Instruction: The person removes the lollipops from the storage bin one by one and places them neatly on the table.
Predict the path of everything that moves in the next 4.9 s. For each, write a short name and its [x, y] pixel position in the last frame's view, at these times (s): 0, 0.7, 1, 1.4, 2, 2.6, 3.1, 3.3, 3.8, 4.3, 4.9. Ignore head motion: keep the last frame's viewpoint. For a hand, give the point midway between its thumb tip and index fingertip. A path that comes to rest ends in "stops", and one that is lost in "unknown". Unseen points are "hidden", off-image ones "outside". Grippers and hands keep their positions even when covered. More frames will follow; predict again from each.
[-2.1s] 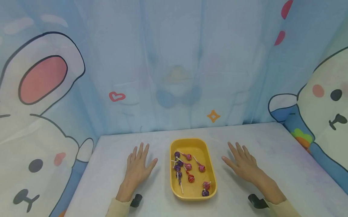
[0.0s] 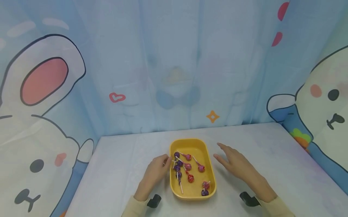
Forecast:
pink lollipop: [188, 157] [188, 157] [188, 157] [188, 157] [188, 157] [188, 157] [188, 156] [188, 156] [188, 156] [189, 155] [190, 150]
right hand: [223, 148] [211, 146] [207, 145] [203, 146] [198, 148] [197, 155] [198, 157] [198, 157] [198, 157] [198, 156] [200, 154]

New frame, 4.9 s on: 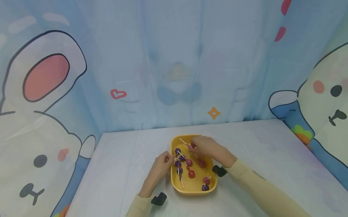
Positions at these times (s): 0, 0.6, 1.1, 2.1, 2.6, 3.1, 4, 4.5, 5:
pink lollipop: [191, 146] [198, 144] [206, 142] [220, 147] [228, 150] [228, 150] hidden hidden hidden
right hand: [200, 150] [207, 147] [214, 145] [229, 150] [237, 153] [238, 153] [232, 146] [225, 144] [220, 142]

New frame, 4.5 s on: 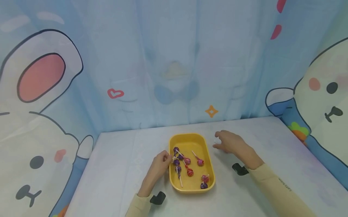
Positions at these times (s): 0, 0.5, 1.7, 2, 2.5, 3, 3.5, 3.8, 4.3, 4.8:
right hand: [223, 142] [218, 140] [201, 144] [198, 147] [196, 156] [195, 160] [197, 161] [197, 160] [196, 158] [196, 157]

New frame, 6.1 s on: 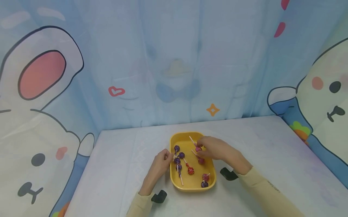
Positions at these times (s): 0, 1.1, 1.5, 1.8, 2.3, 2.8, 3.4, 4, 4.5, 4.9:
pink lollipop: [198, 149] [209, 146] [216, 146] [222, 146] [230, 145] [237, 146] stops
right hand: [206, 151] [217, 148] [224, 149] [230, 148] [237, 148] [244, 149] [245, 150] [245, 151] [244, 147] [240, 143]

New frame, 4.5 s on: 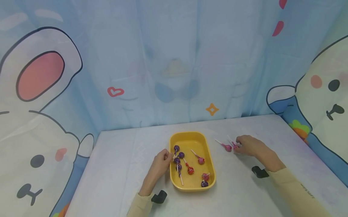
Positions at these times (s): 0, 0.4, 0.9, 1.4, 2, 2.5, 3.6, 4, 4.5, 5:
right hand: [244, 146] [239, 142] [231, 139] [224, 138] [214, 140] [205, 142] [191, 151] [191, 155] stops

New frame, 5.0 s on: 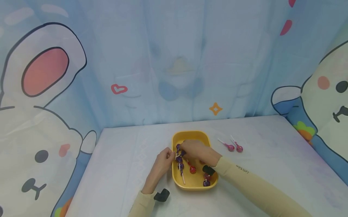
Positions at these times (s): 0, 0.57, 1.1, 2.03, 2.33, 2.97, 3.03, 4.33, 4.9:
purple lollipop: [183, 153] [185, 150] [188, 150] [198, 145] [201, 144] [212, 143] [214, 143] [241, 139] [243, 141]
right hand: [192, 154] [193, 152] [197, 151] [206, 147] [210, 146] [219, 146] [221, 145] [246, 142] [248, 144]

